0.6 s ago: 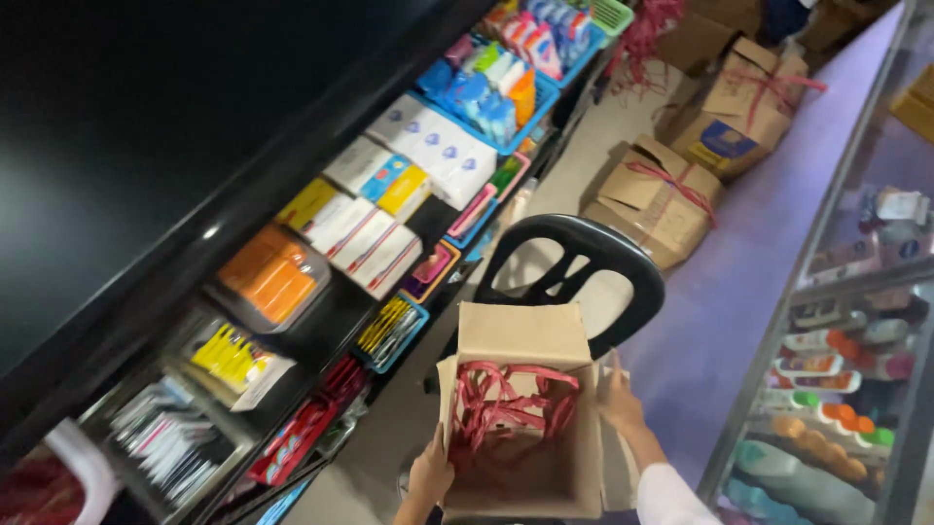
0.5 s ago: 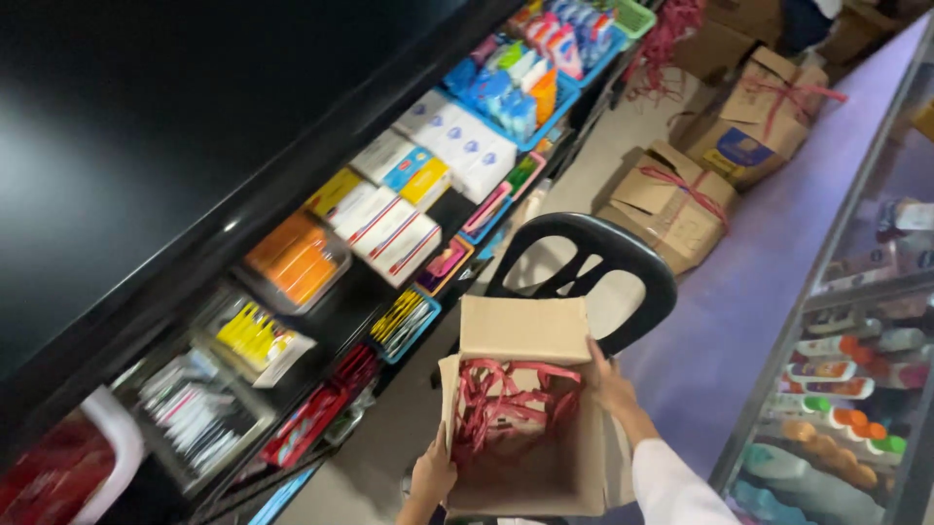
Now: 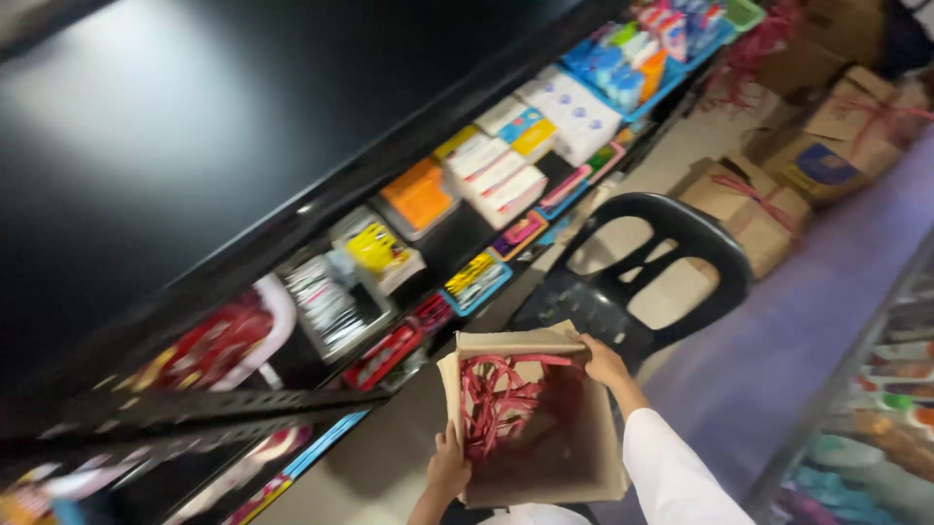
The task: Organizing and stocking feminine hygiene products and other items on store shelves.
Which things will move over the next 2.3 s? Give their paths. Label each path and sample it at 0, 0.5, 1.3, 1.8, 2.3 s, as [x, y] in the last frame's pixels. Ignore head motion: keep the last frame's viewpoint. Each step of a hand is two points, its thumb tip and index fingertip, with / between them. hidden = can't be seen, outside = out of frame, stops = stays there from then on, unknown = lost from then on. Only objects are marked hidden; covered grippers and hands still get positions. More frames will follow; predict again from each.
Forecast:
open cardboard box with red straps: [531, 419] [469, 420] outside outside outside
left hand: [466, 461]/[448, 418] [425, 501]/[394, 468] outside outside outside
right hand: [586, 359]/[579, 333] [491, 330]/[480, 319] [400, 430]/[379, 413] outside outside

